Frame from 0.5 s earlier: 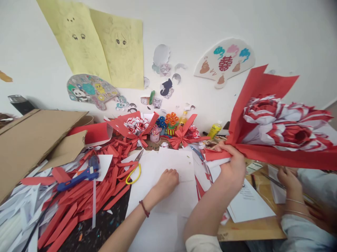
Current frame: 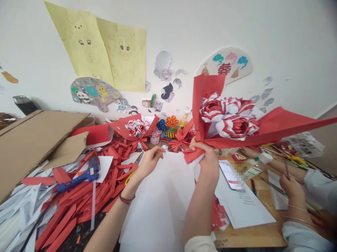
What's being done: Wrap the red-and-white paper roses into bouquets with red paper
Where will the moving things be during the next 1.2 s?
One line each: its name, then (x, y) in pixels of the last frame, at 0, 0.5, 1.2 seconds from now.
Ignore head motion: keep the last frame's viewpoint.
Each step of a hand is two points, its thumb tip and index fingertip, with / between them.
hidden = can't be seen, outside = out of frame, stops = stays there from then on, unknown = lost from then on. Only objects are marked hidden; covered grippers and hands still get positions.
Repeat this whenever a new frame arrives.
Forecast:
red-and-white paper rose bouquet in red wrapping: (226, 122) (202, 123) (172, 124)
left hand: (163, 152)/(165, 153) (159, 138)/(163, 138) (159, 139)/(160, 134)

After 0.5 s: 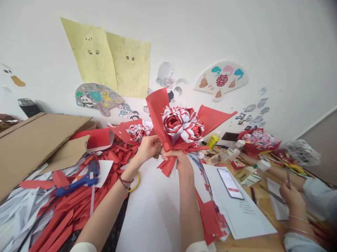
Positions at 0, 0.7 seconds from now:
red-and-white paper rose bouquet in red wrapping: (202, 130) (173, 130)

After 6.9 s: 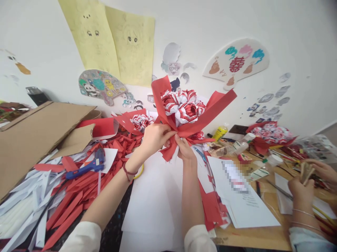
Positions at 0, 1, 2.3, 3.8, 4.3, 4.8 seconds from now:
red-and-white paper rose bouquet in red wrapping: (182, 113) (181, 110) (173, 108) (166, 108) (165, 109) (159, 107)
left hand: (174, 131)/(169, 137) (170, 135)/(167, 140) (170, 134)/(169, 136) (164, 140)/(164, 141) unknown

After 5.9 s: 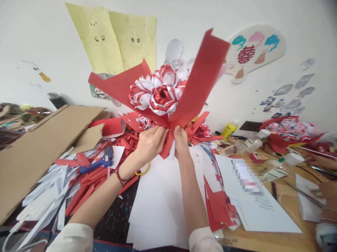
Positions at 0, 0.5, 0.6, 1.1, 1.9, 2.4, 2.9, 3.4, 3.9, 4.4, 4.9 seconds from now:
red-and-white paper rose bouquet in red wrapping: (164, 97) (179, 103) (183, 111) (181, 99) (169, 103) (166, 104) (165, 102) (165, 96) (174, 105) (171, 107) (170, 104)
left hand: (167, 132)/(164, 139) (166, 125)/(164, 137) (167, 125)/(164, 138) (171, 127)/(170, 138) (170, 131)/(168, 132) (171, 133)/(168, 133) (169, 131)/(163, 133) (163, 129)/(164, 134) (163, 128)/(165, 138) unknown

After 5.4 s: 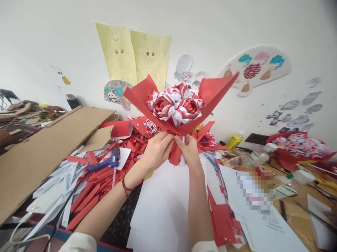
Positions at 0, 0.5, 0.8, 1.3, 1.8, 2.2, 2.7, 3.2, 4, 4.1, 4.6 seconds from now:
red-and-white paper rose bouquet in red wrapping: (177, 111) (175, 107) (176, 105) (187, 112) (180, 113) (179, 106) (176, 107) (179, 107) (202, 108) (201, 104) (196, 106)
left hand: (173, 140)/(175, 142) (174, 139)/(174, 142) (173, 137)/(173, 140) (173, 138)/(172, 135) (173, 140)/(169, 141) (171, 139)/(174, 137) (172, 141)/(180, 139) (172, 140)/(174, 138) (184, 134)/(179, 119) (184, 132)/(181, 119) (182, 131)/(178, 120)
right hand: (175, 136)/(175, 133) (180, 134)/(177, 131) (180, 134)/(178, 129) (180, 142)/(176, 133) (175, 144)/(168, 140) (189, 133)/(178, 138) (179, 137)/(174, 138) (178, 135)/(172, 138) (188, 133)/(188, 127) (189, 131)/(189, 129) (186, 133)/(185, 132)

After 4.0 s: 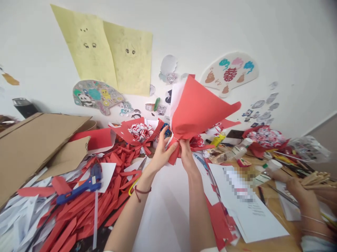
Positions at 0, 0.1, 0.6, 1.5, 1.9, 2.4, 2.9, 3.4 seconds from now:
red-and-white paper rose bouquet in red wrapping: (194, 113) (193, 109) (187, 112) (188, 118) (191, 114) (198, 115) (196, 118) (188, 117)
left hand: (178, 143)/(170, 126) (178, 141)/(172, 126) (175, 140)/(169, 127) (178, 143)/(175, 128) (178, 144)/(178, 130) (180, 149)/(181, 133) (178, 149)/(179, 132) (174, 144)/(178, 134)
right hand: (181, 140)/(179, 133) (183, 139)/(181, 135) (179, 141)/(178, 140) (181, 144)/(179, 144) (183, 145)/(180, 144) (188, 148)/(183, 147) (186, 149)/(185, 143) (179, 147)/(179, 141)

